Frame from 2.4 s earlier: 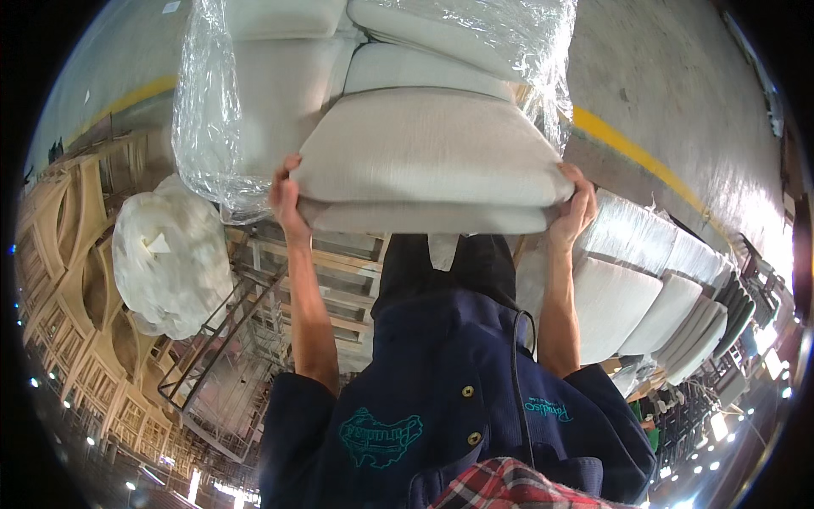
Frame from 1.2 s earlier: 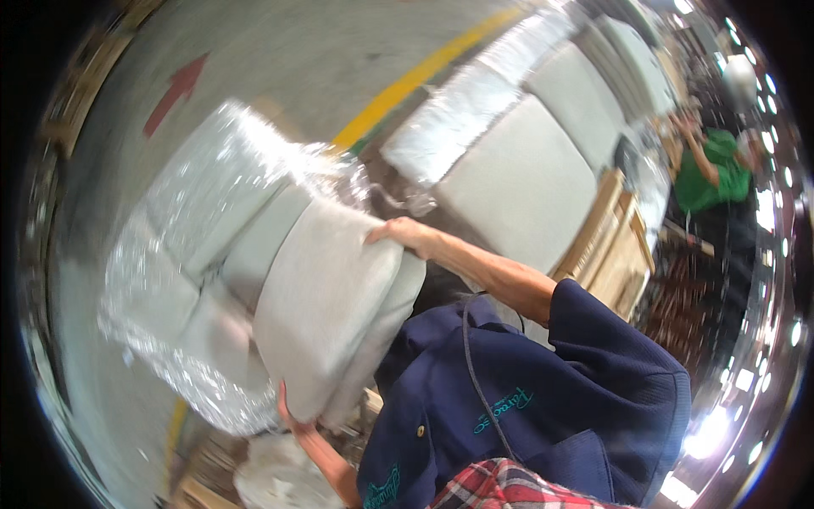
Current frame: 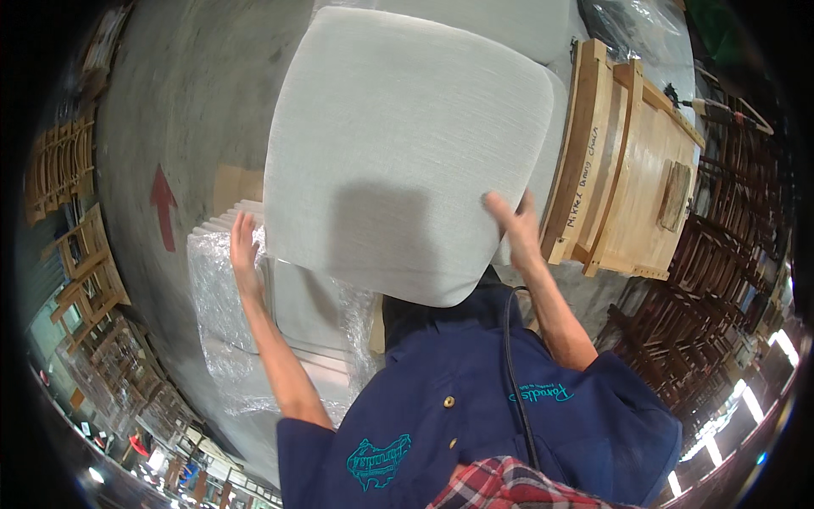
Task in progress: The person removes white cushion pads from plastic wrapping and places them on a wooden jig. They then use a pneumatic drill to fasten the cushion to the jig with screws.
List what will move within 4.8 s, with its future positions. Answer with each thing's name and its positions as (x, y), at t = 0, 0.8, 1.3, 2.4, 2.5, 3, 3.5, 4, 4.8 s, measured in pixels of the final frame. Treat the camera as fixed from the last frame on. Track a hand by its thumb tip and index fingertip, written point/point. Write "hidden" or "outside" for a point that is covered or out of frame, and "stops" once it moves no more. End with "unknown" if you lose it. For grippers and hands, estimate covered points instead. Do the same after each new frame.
pair of white cushion pads: (407, 153) (444, 82) outside outside stops
pair of white cushion pads: (307, 390) (307, 390) (307, 390) (307, 390) (307, 390) (313, 386) (328, 385) (332, 383) (323, 366)
left hand: (246, 227)/(242, 218) (338, 155)/(331, 132) outside (337, 368)/(338, 382) (333, 368)/(336, 384) (327, 367)/(332, 381) (350, 370)/(351, 384) (355, 373)/(372, 387) (349, 367)/(349, 381)
right hand: (488, 196)/(512, 181) (583, 155)/(575, 144) outside/(584, 6) (316, 334)/(324, 326) (311, 334)/(319, 327) (281, 338)/(279, 326) (315, 325)/(319, 312) (335, 337)/(319, 316) (367, 324)/(367, 291)

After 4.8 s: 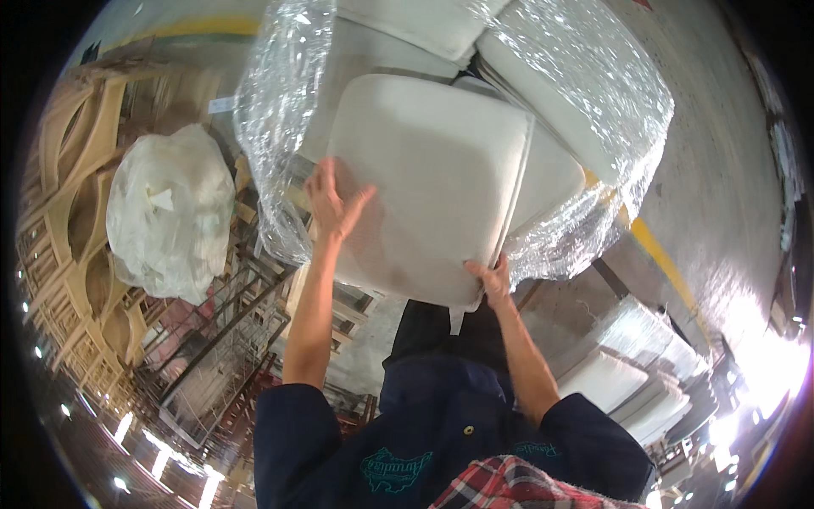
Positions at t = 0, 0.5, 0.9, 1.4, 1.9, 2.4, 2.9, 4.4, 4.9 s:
pair of white cushion pads: (426, 185) (424, 177) (429, 187) (421, 182) (474, 202) (674, 397) (648, 450) (579, 458) (568, 437)
left hand: (371, 188)/(322, 161) (328, 144)/(342, 151) (343, 176)/(333, 161) (327, 158)/(340, 164) (310, 220)/(293, 186) (691, 353)/(676, 223) (672, 465)/(707, 419) (600, 408)/(600, 361) (583, 427)/(598, 388)
right hand: (465, 264)/(486, 249) (498, 173)/(501, 180) (513, 178)/(504, 191) (498, 181)/(505, 189) (568, 258)/(546, 236) (637, 399)/(627, 352) (611, 417)/(613, 378) (530, 505)/(550, 482) (528, 470)/(519, 451)

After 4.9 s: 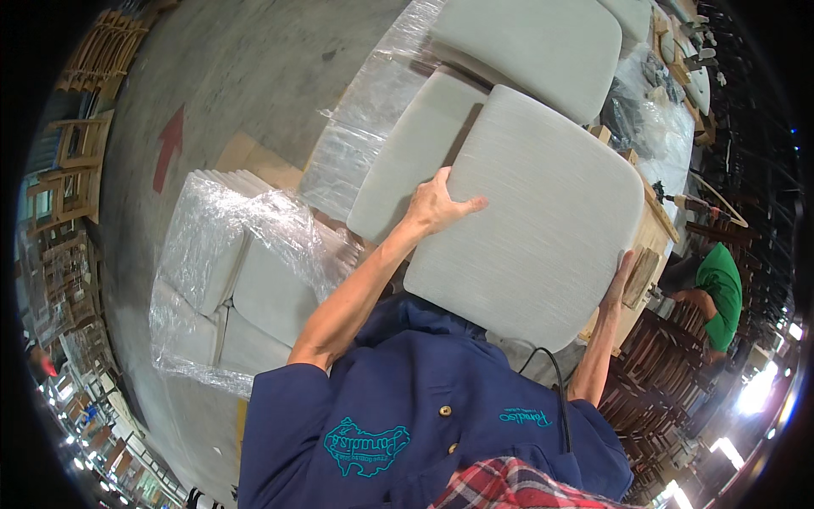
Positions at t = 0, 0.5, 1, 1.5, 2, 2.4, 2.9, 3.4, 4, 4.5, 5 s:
pair of white cushion pads: (528, 216) (523, 219) (477, 187) (450, 178) (451, 182) (409, 208) stops
pair of white cushion pads: (206, 257) (206, 257) (206, 257) (206, 257) (206, 257) (206, 257) (231, 250) (238, 258) (246, 247) (248, 301) (278, 352)
left hand: (487, 206)/(448, 172) (464, 178)/(468, 189) (419, 151)/(420, 156) (411, 137)/(399, 128) (394, 160)/(381, 152) (243, 283)/(254, 285) (216, 287)/(229, 292) (222, 289)/(229, 283) (204, 294)/(216, 289) (255, 345)/(270, 337) (304, 399)/(331, 387)
right hand: (629, 253)/(613, 247) (613, 246)/(600, 243) (600, 237)/(588, 224) (549, 194)/(561, 194) (533, 173)/(581, 170) (355, 264)/(354, 228) (316, 273)/(326, 262) (243, 211)/(253, 204) (233, 196)/(244, 193) (282, 254)/(290, 240) (315, 294)/(338, 270)

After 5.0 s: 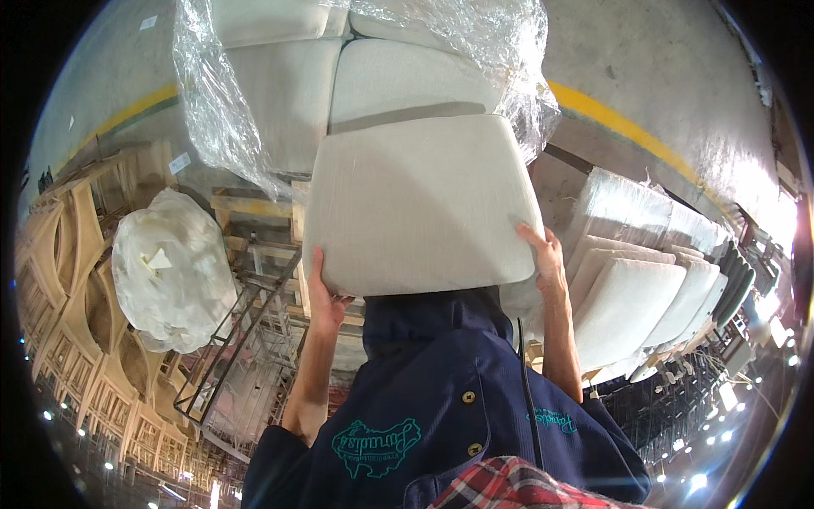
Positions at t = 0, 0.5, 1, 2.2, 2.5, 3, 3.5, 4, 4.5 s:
pair of white cushion pads: (420, 206) (425, 196) (432, 201) (457, 159) (407, 173) (405, 176) (376, 161) (379, 161) (623, 226)
left hand: (315, 249)/(333, 252) (327, 217)/(298, 197) (424, 132)/(397, 128) (428, 119)/(422, 127) (411, 135)/(416, 142) (372, 227)/(366, 206) (268, 183)/(282, 179) (291, 187)/(290, 185) (357, 85)/(362, 82)
right hand: (519, 226)/(524, 222) (533, 201)/(552, 203) (525, 235)/(541, 235) (430, 161)/(518, 132) (375, 186)/(449, 117) (459, 151)/(472, 149) (426, 155)/(448, 154) (436, 166)/(434, 168) (616, 278)/(606, 232)

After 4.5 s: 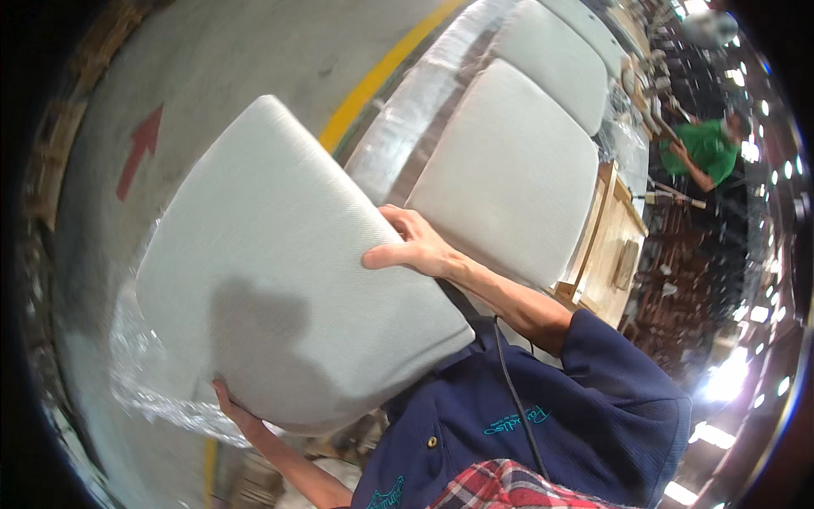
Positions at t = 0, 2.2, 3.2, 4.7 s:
pair of white cushion pads: (290, 274) (584, 61) stops
pair of white cushion pads: (173, 370) (173, 370) (181, 369) (298, 338)
left hand: (210, 380)/(220, 362) (272, 367)/(261, 381) (262, 360)/(237, 375) (318, 402)/(324, 382)
right hand: (374, 264)/(362, 227) (265, 300)/(261, 280) (169, 332)/(176, 317) (379, 319)/(383, 319)

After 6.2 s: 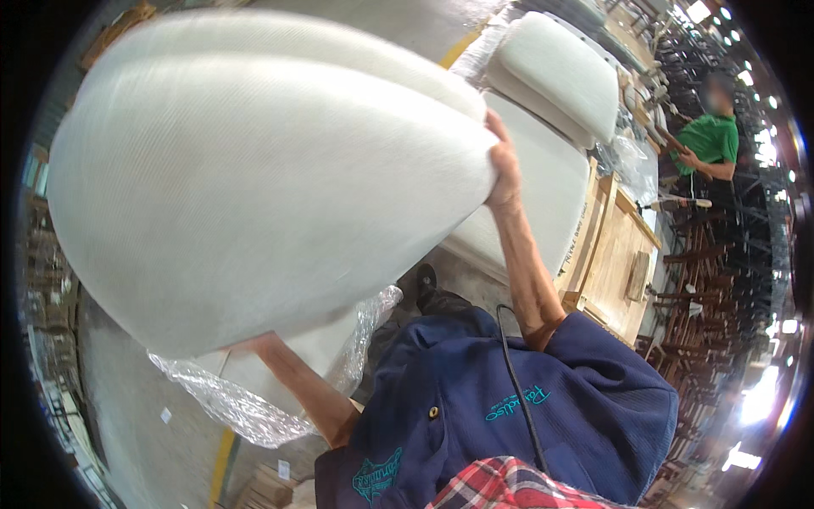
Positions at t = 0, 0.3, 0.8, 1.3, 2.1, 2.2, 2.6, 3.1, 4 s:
pair of white cushion pads: (267, 178) (454, 71) (549, 188) (539, 268) (536, 279) (539, 281) (543, 240) (515, 172) (515, 169)
left hand: (197, 334)/(198, 284) (218, 195)/(235, 127) (356, 146)/(416, 99) (338, 209)/(434, 170) (452, 193)/(442, 202) (462, 196)/(445, 207) (475, 173)/(453, 165) (459, 166)/(430, 129) (393, 208)/(380, 204)
right hand: (489, 148)/(470, 110) (621, 146)/(594, 122) (626, 205)/(608, 188) (627, 244)/(612, 230) (680, 282)/(666, 263) (686, 275)/(672, 256) (686, 226)/(670, 209) (597, 225)/(584, 221) (522, 170)/(563, 137)

